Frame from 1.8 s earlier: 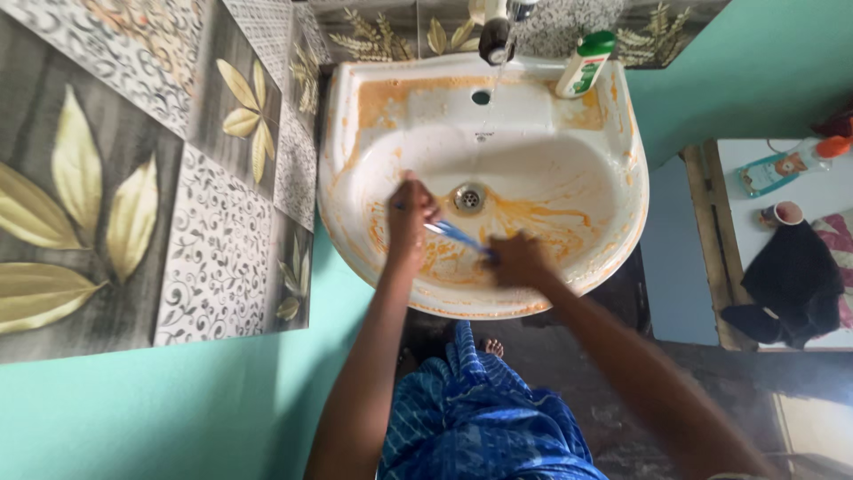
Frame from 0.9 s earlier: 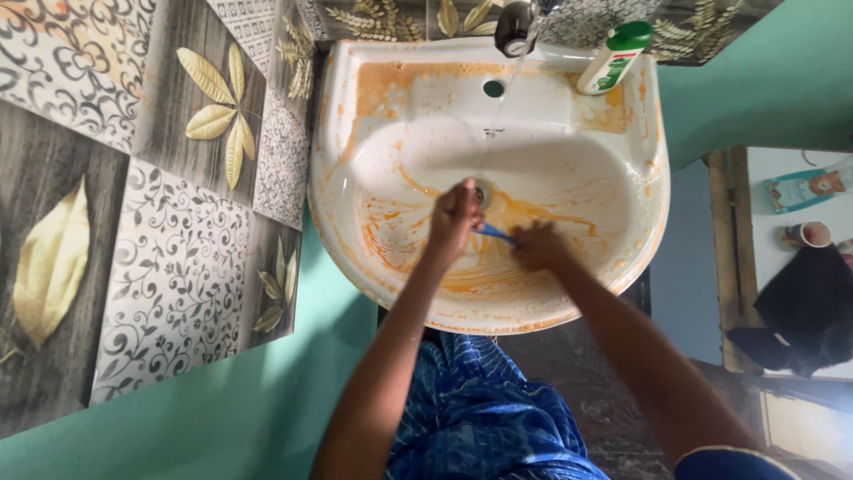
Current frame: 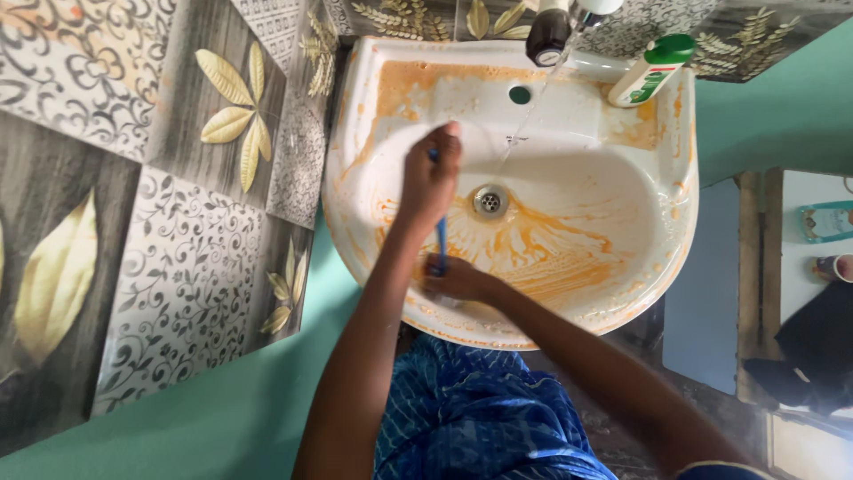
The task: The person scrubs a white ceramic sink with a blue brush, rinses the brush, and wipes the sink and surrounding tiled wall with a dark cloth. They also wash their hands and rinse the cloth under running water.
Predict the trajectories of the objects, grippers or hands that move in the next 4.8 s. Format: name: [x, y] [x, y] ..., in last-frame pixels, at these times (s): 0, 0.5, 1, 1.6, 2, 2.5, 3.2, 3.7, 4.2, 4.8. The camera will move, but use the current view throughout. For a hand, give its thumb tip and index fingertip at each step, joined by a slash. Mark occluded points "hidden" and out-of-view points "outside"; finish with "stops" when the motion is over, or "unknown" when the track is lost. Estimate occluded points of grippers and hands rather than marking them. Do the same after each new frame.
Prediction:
blue scrub brush: [441, 233] [431, 229] [412, 232] [462, 229] [434, 202] [498, 216] [482, 182] [480, 182] [487, 181] [422, 93]
dark tap knob: [546, 41] [546, 41] [546, 41] [546, 41] [546, 41] [546, 41] [524, 33] stops
left hand: [448, 139]/[449, 170] [411, 169]/[417, 195] [422, 162]/[425, 183] [450, 180]/[454, 202] [447, 154]/[455, 171] [470, 163]/[478, 180] [511, 115]/[515, 123] [515, 127]/[512, 118] [507, 165]/[505, 156] [414, 61]/[429, 90]
right hand: [431, 285]/[437, 283] [454, 258]/[460, 252] [406, 261]/[415, 258] [475, 221]/[483, 218] [419, 235]/[422, 219] [515, 236]/[511, 208] [501, 35]/[506, 50] [527, 89]/[515, 92] [494, 129]/[501, 130] [502, 131]/[507, 109]

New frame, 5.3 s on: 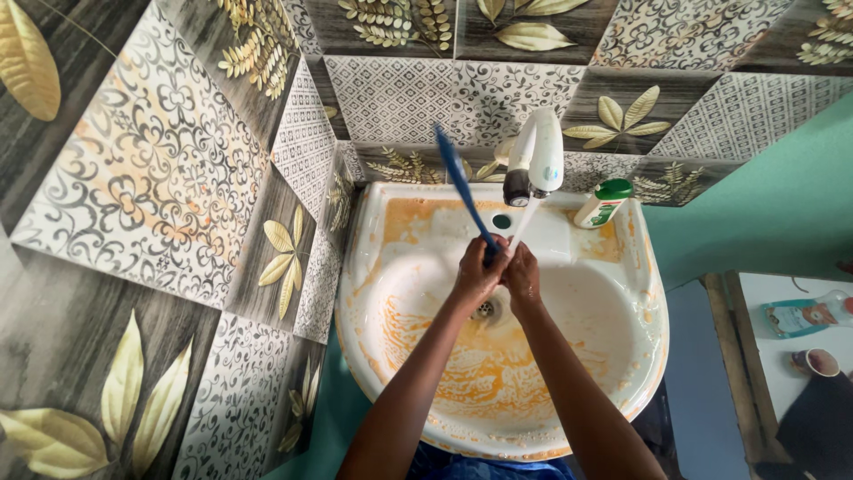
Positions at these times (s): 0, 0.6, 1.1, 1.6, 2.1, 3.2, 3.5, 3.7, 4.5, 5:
blue scrub brush: [475, 213] [461, 233] [431, 241] [431, 261] [476, 298] [466, 283] [467, 283] [466, 282] [461, 274] [459, 262]
left hand: [509, 251]/[502, 247] [504, 254]/[496, 247] [478, 250]/[470, 252] [488, 258]/[488, 263] [512, 272]/[495, 255] [501, 262]/[503, 258] [501, 264]/[502, 257] [502, 267]/[503, 258] [504, 258]/[508, 260] [504, 253]/[503, 250]
right hand: [514, 243]/[502, 244] [503, 242]/[494, 244] [488, 262]/[486, 246] [509, 260]/[498, 254] [506, 261]/[501, 262] [500, 194]/[525, 203] [510, 178]/[517, 197] [510, 176]/[513, 191] [529, 182]/[508, 200] [499, 239]/[492, 233]

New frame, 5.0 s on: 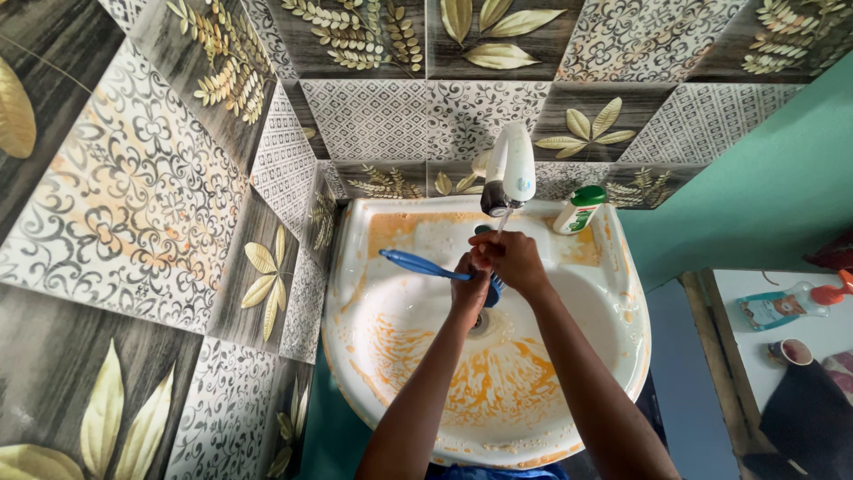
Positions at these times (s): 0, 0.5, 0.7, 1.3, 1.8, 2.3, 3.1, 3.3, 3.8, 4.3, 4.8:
blue scrub brush: [446, 273] [437, 264] [448, 286] [583, 237] [524, 234] [475, 219] stops
left hand: [490, 262]/[488, 258] [487, 238]/[489, 250] [495, 254]/[496, 247] [447, 265]/[446, 261] [479, 266]/[475, 245] [485, 269]/[473, 227] [498, 266]/[498, 232] [481, 248]/[479, 231] [482, 260]/[476, 225] [461, 235]/[428, 204] [472, 245]/[468, 210]
right hand: [483, 248]/[477, 243] [493, 285]/[503, 257] [510, 286]/[529, 253] [620, 256]/[650, 232] [536, 255]/[539, 228] [515, 230]/[502, 234] [522, 212]/[499, 208] [519, 209]/[496, 206] [517, 203]/[495, 191] [523, 211]/[500, 200] [496, 223]/[491, 222]

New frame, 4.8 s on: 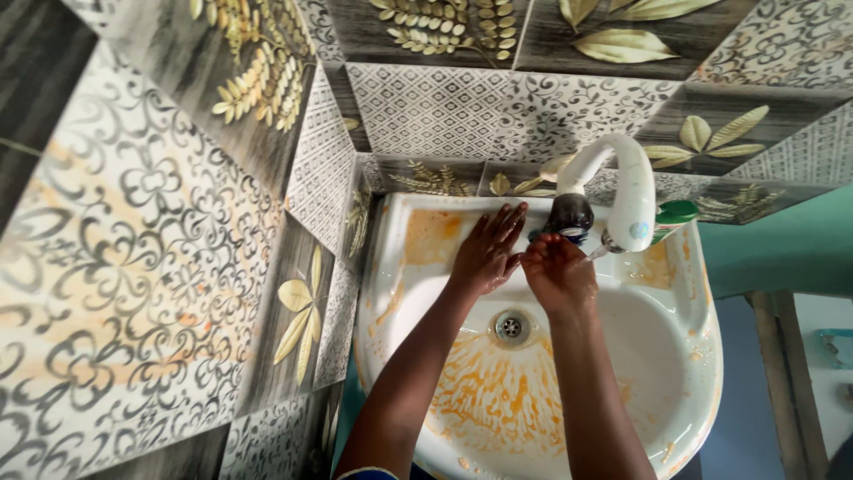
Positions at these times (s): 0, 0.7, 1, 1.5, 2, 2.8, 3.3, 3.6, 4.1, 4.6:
left hand: [523, 255]/[522, 214] [469, 259]/[437, 225] [490, 286]/[471, 249] [481, 302]/[472, 262] [504, 302]/[487, 254] [459, 239]/[427, 207] [473, 272]/[465, 241] [410, 234]/[383, 204] [402, 293]/[369, 270] [404, 289]/[369, 262]
right hand: [557, 234]/[552, 234] [567, 248]/[563, 245] [536, 249]/[523, 240] [567, 256]/[556, 254] [593, 261]/[581, 262] [519, 237]/[514, 240] [531, 225]/[518, 220] [461, 240]/[492, 210] [422, 269]/[410, 239] [437, 276]/[418, 270]

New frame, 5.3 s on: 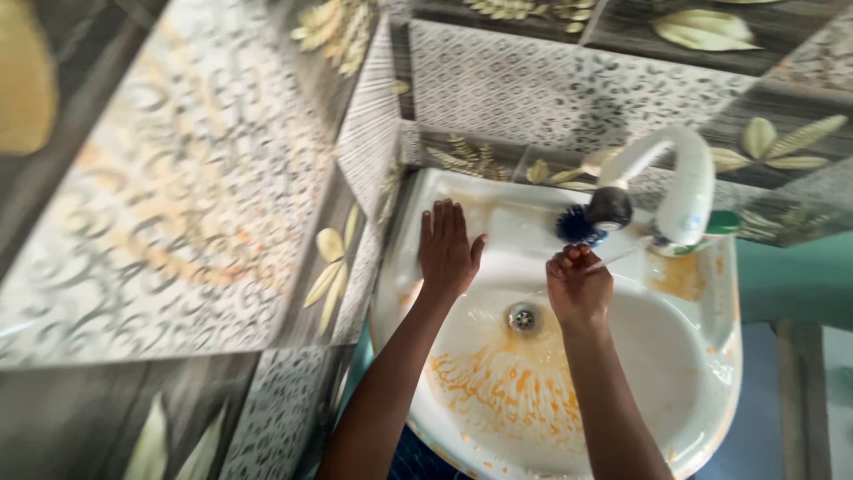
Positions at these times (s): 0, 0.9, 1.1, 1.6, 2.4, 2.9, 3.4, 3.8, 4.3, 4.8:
left hand: [485, 236]/[455, 205] [508, 265]/[507, 224] [505, 274]/[507, 240] [465, 242]/[461, 209] [499, 241]/[522, 251] [530, 225]/[543, 232] outside outside outside unknown
right hand: [585, 252]/[585, 253] [575, 249]/[575, 251] [535, 225]/[529, 212] [475, 253]/[464, 231] [565, 265]/[561, 263] [573, 232]/[566, 229] outside outside unknown

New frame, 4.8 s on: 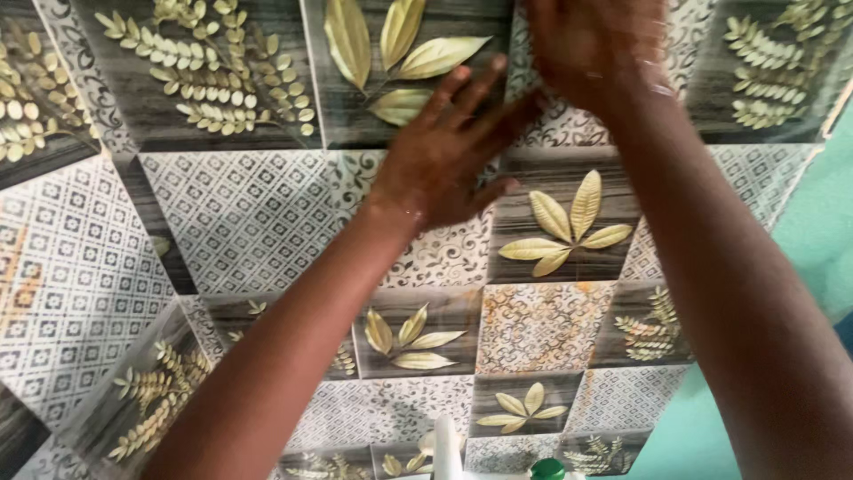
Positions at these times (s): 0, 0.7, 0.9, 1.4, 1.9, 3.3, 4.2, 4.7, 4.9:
white bottle with green cap: [548, 471] [548, 471] [548, 471] [548, 471] [548, 471] hidden outside outside outside
left hand: [524, 178]/[536, 102] [455, 307]/[444, 254] [487, 288]/[483, 236] [442, 376]/[463, 348] [453, 386]/[478, 365] [586, 468]/[602, 405] outside outside/[335, 455] outside/[346, 465]
right hand: outside/[544, 11] [619, 290]/[669, 263] [563, 282]/[601, 253] [467, 390]/[470, 356] [513, 369]/[566, 370] [578, 467]/[619, 453] outside outside outside

